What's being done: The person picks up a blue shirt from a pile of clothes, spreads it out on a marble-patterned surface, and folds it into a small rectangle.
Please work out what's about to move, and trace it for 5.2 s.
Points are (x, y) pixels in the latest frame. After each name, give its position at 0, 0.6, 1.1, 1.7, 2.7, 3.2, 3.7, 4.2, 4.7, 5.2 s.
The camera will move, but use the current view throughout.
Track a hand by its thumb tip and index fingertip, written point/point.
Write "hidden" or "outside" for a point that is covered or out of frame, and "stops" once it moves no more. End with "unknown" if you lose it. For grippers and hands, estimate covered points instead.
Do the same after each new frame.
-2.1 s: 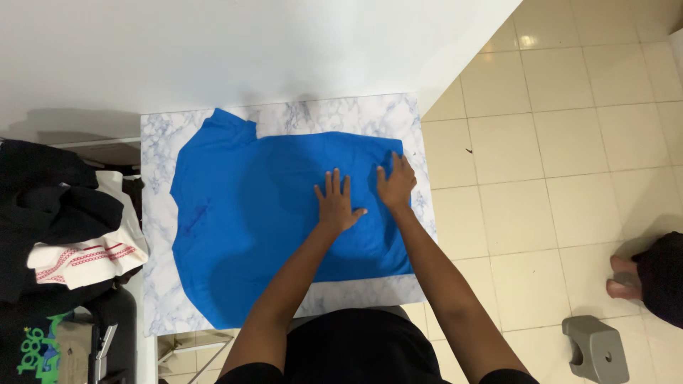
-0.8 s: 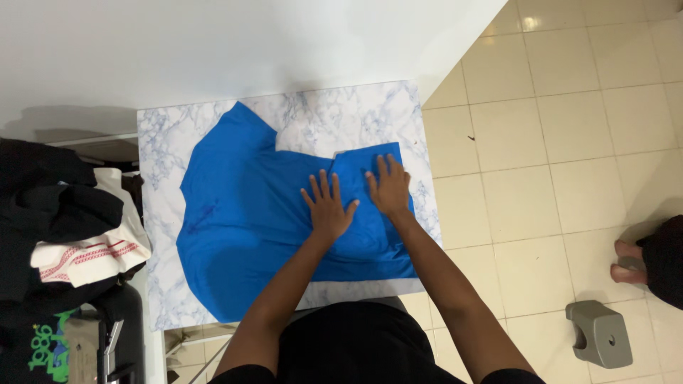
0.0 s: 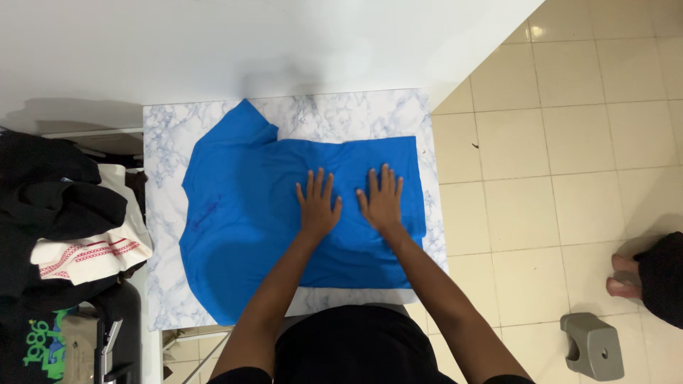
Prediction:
blue T-shirt with black print: (293, 213) (295, 204) (291, 202) (294, 198) (293, 193) (291, 189) (288, 191) (297, 181) (297, 176) (303, 174)
left hand: (340, 199)/(329, 175) (344, 185)/(329, 164) (334, 207)/(320, 187) (319, 210)/(304, 190) (245, 255)/(217, 241) (258, 298)/(264, 281) (251, 278)/(251, 270) (246, 263)/(242, 246) (226, 230)/(217, 226) (224, 236)/(220, 232)
right hand: (359, 192)/(374, 170) (355, 179)/(376, 154) (336, 204)/(350, 180) (335, 199)/(350, 175) (299, 218)/(313, 191) (265, 263)/(274, 234) (274, 283)/(264, 267) (281, 247)/(286, 243) (270, 225)/(280, 225) (276, 222)/(284, 219)

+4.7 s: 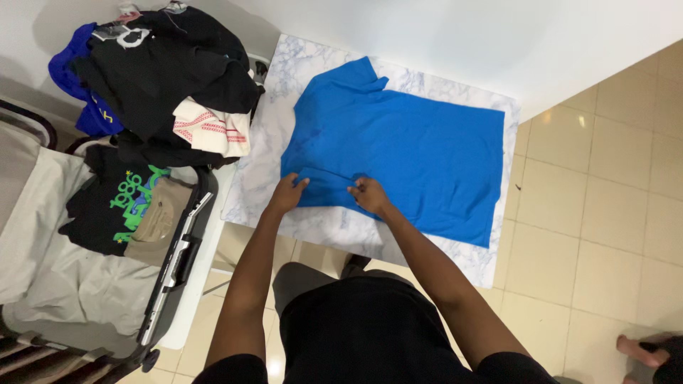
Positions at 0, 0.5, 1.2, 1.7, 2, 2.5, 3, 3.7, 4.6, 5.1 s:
left hand: (308, 178)/(299, 174) (301, 184)/(297, 180) (321, 209)/(318, 179) (295, 206)/(300, 196) (308, 193)/(306, 189) (303, 186)/(302, 180) (307, 150)/(302, 158) (311, 146)/(301, 146) (353, 180)/(354, 159) (378, 180)/(381, 166)
right hand: (347, 188)/(355, 192) (349, 189)/(356, 189) (336, 205)/(338, 182) (348, 211)/(342, 198) (340, 213)/(341, 198) (354, 190)/(353, 189) (356, 180)/(364, 178) (365, 162)/(370, 164) (354, 181)/(361, 159) (389, 184)/(394, 166)

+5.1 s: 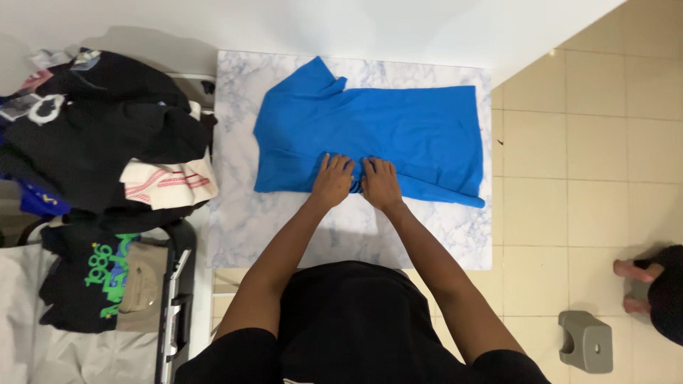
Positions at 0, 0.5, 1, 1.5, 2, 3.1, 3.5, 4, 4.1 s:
left hand: (352, 178)/(352, 162) (398, 185)/(393, 176) (407, 196)/(397, 177) (404, 177)/(402, 161) (433, 178)/(439, 165) (385, 181)/(379, 165) (362, 176)/(359, 167) (307, 166)/(304, 160) (306, 169)/(301, 163)
right hand: (364, 179)/(365, 159) (410, 195)/(415, 182) (442, 205)/(442, 186) (471, 183)/(474, 174) (457, 175)/(461, 161) (421, 181)/(425, 171) (377, 177)/(384, 167) (369, 170)/(374, 158) (371, 168)/(374, 158)

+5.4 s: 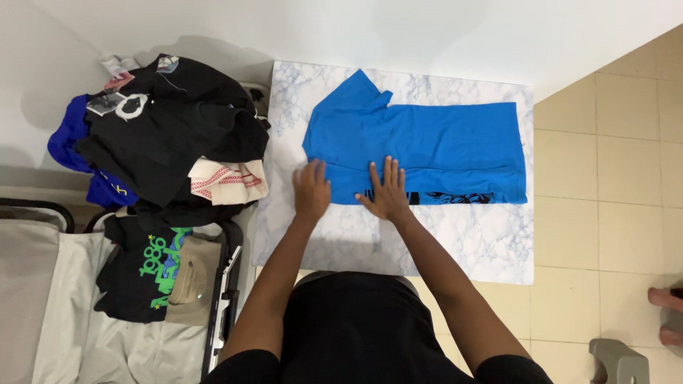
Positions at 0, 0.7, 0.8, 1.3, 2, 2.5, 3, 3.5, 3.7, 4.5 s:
blue T-shirt with black print: (408, 151) (403, 158) (401, 163) (400, 166) (400, 170) (401, 174) (401, 171) (400, 179) stops
left hand: (329, 182)/(323, 164) (337, 201)/(329, 178) (335, 204)/(328, 182) (340, 186)/(330, 168) (345, 156)/(335, 140) (337, 123)/(328, 109) (334, 114)/(332, 107) (309, 134)/(320, 144) (326, 136)/(322, 134) (323, 137)/(317, 142)
right hand: (357, 193)/(377, 162) (344, 211)/(365, 181) (343, 211)/(365, 183) (356, 188)/(373, 168) (368, 156)/(388, 140) (371, 128)/(384, 111) (370, 124)/(369, 112) (355, 165)/(345, 157) (360, 174)/(351, 164) (379, 142)/(383, 142)

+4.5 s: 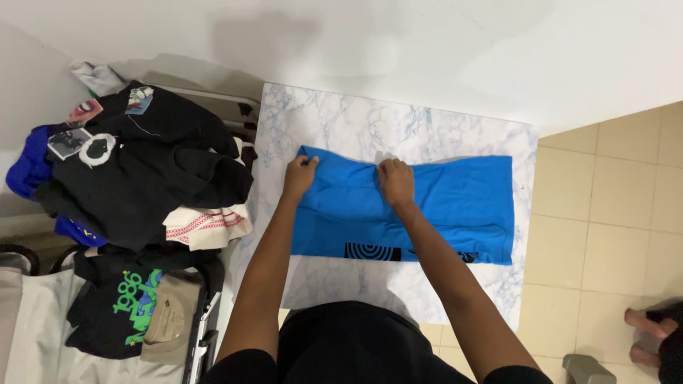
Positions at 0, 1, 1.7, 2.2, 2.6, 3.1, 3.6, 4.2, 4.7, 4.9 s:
left hand: (317, 157)/(310, 159) (314, 150)/(302, 146) (310, 143)/(305, 138) (313, 157)/(305, 144) (316, 150)/(304, 137) (326, 168)/(318, 171) (316, 155)/(321, 138) (310, 161)/(311, 159) (303, 197)/(311, 186) (304, 207)/(310, 197)
right hand: (378, 169)/(382, 169) (376, 157)/(383, 156) (365, 170)/(368, 171) (362, 166)/(372, 171) (365, 167)/(368, 156) (365, 168)/(368, 153) (366, 165)/(369, 156) (370, 182)/(368, 170) (363, 204)/(360, 191) (364, 206)/(363, 192)

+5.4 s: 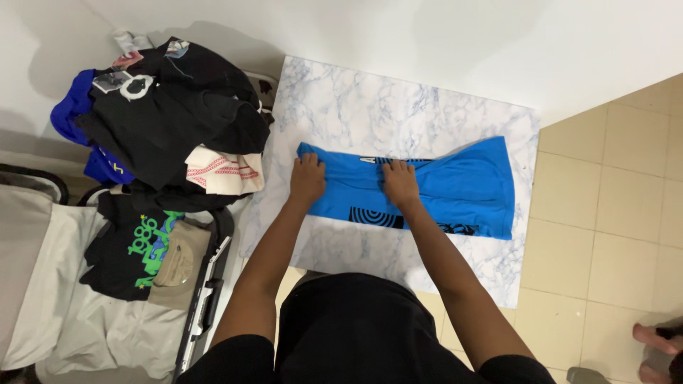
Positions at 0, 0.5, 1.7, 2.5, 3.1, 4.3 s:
blue T-shirt with black print: (404, 194) (403, 197) (406, 204) (403, 204) stops
left hand: (320, 175)/(320, 169) (365, 180)/(365, 176) (418, 195)/(417, 180) (452, 213)/(456, 205) (468, 213)/(466, 204) (456, 179)/(460, 177)
right hand: (384, 183)/(385, 170) (424, 176)/(422, 170) (489, 204)/(489, 198) (519, 214)/(518, 208) (512, 200)/(515, 204) (512, 197)/(523, 191)

